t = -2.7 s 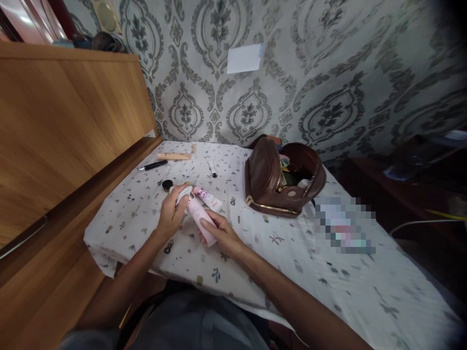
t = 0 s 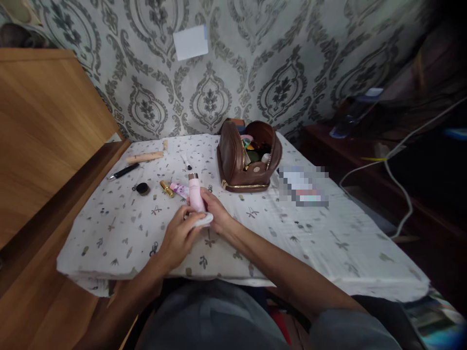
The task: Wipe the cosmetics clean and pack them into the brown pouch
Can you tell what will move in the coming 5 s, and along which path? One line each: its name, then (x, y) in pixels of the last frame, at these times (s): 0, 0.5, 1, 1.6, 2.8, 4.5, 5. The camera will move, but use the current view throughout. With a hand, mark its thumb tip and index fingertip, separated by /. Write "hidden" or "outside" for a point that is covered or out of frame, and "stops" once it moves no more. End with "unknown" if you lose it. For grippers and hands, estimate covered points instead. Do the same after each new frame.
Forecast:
pale pink tube with silver cap: (196, 197) (200, 212) (201, 214) (194, 216) (181, 200) (215, 177) (251, 187)
white wipe: (202, 220) (188, 208) (184, 208) (169, 211) (154, 195) hidden (231, 185)
left hand: (199, 222)/(206, 214) (191, 210)/(194, 202) (189, 210)/(190, 202) (173, 194)/(176, 201) (159, 194)/(157, 187) unknown
right hand: (196, 188)/(196, 193) (195, 191)/(190, 200) (193, 187)/(184, 201) (179, 207)/(181, 207) (190, 193)/(192, 194) (215, 196)/(213, 186) (273, 181)/(269, 185)

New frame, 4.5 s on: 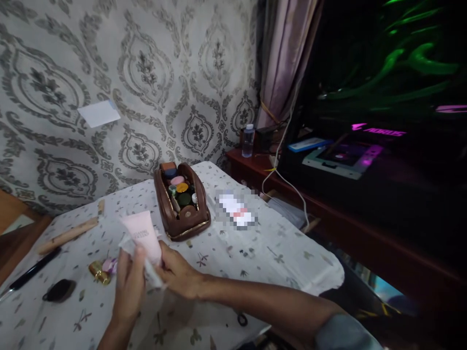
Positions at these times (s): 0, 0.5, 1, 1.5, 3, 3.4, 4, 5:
pale pink tube with silver cap: (146, 240) (183, 239) (201, 216) (197, 154) (173, 184) stops
white wipe: hidden (162, 246) (175, 220) (176, 205) (177, 206) (142, 239) (117, 280) (87, 219)
right hand: (142, 271)/(142, 256) (186, 237)/(189, 238) (216, 188)/(215, 206) (209, 141)/(206, 152) (177, 181)/(179, 185) (176, 176)/(172, 180) (130, 252)/(130, 261) (128, 247)/(130, 252)

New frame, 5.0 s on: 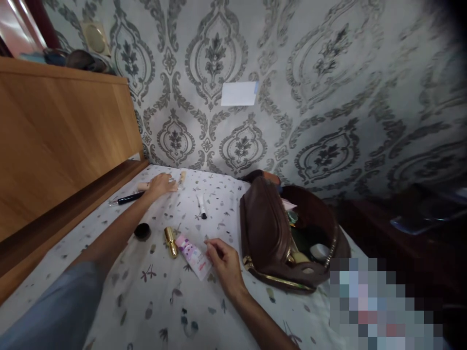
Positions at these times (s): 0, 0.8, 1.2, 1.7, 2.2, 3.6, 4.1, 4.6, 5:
white wipe: (172, 181) (139, 191) (123, 199) (146, 268) (131, 261) (133, 271) (150, 277) (141, 289) (133, 299)
black tube with silver cap: (128, 199) (132, 197) (134, 196) (169, 267) (170, 283) (175, 283) (169, 308) (170, 296) (184, 288)
left hand: (175, 181)/(171, 180) (148, 193)/(143, 193) (126, 203)/(123, 203) (148, 272)/(158, 264) (137, 267)/(140, 246) (139, 263)/(145, 241) (162, 284)/(155, 295) unknown
right hand: (207, 243)/(201, 245) (207, 243)/(202, 247) (205, 244)/(202, 246) (194, 255)/(196, 237) (183, 300)/(181, 286) (181, 307)/(181, 297) (177, 340)/(179, 335) (188, 314)/(177, 299) (189, 311)/(185, 292)

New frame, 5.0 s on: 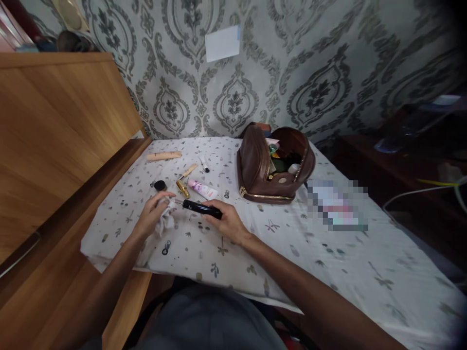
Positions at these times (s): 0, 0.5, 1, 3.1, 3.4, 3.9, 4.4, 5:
white wipe: (166, 215) (170, 221) (168, 222) (175, 199) (188, 197) (173, 188) (194, 222) (202, 206)
left hand: (171, 200)/(175, 195) (174, 204)/(170, 215) (174, 203)/(170, 216) (169, 187)/(174, 190) (185, 191)/(190, 192) (167, 187)/(170, 187) (190, 195)/(195, 189) (200, 216)/(202, 204)

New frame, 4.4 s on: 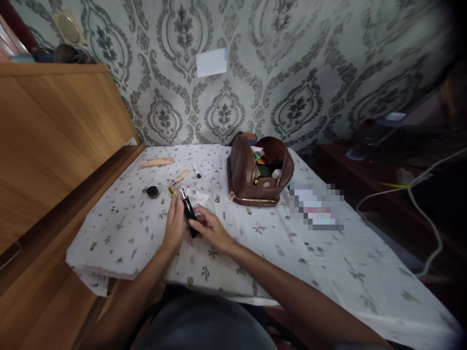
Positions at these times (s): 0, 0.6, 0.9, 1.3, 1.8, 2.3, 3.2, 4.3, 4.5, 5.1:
white wipe: (185, 226) (193, 210) (185, 215) (195, 228) (163, 227) (182, 227) (192, 227) (176, 217) (184, 219) (169, 208)
black tube with silver cap: (189, 213) (189, 216) (183, 226) (174, 226) (179, 226) (183, 227) (174, 222) (184, 219) (181, 216) (182, 219)
left hand: (182, 199)/(187, 193) (191, 219)/(193, 207) (184, 217)/(185, 216) (192, 229)/(195, 230) (162, 227)/(167, 227) (179, 231)/(185, 230) (184, 233)/(191, 234) (171, 225)/(180, 223) (178, 226)/(186, 225) (166, 210)/(171, 209)
right hand: (187, 221)/(190, 220) (197, 213)/(197, 208) (197, 224)/(200, 221) (198, 229)/(197, 230) (195, 228)/(194, 228) (196, 231)/(193, 230) (197, 230)/(194, 230) (196, 224)/(195, 226) (198, 223)/(195, 225) (197, 226)/(195, 227)

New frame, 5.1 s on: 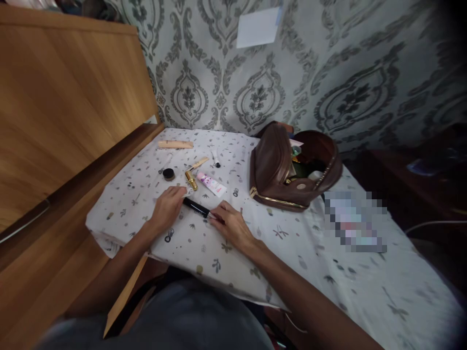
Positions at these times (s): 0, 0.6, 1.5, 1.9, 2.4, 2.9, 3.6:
white wipe: (184, 193) (182, 197) (204, 207) (180, 197) (200, 212) (224, 189) (297, 136)
black tube with silver cap: (196, 207) (195, 207) (191, 202) (200, 205) (200, 191) (242, 184) outside
left hand: (180, 195)/(186, 194) (176, 200)/(185, 200) (195, 218)/(205, 219) (176, 203)/(183, 203) (204, 197)/(195, 199) (240, 200)/(227, 187) (301, 138)/(300, 127)
right hand: (210, 217)/(209, 217) (211, 215)/(209, 216) (213, 211)/(209, 214) (213, 207)/(215, 215) (207, 215)/(209, 211) (241, 200)/(246, 197) outside

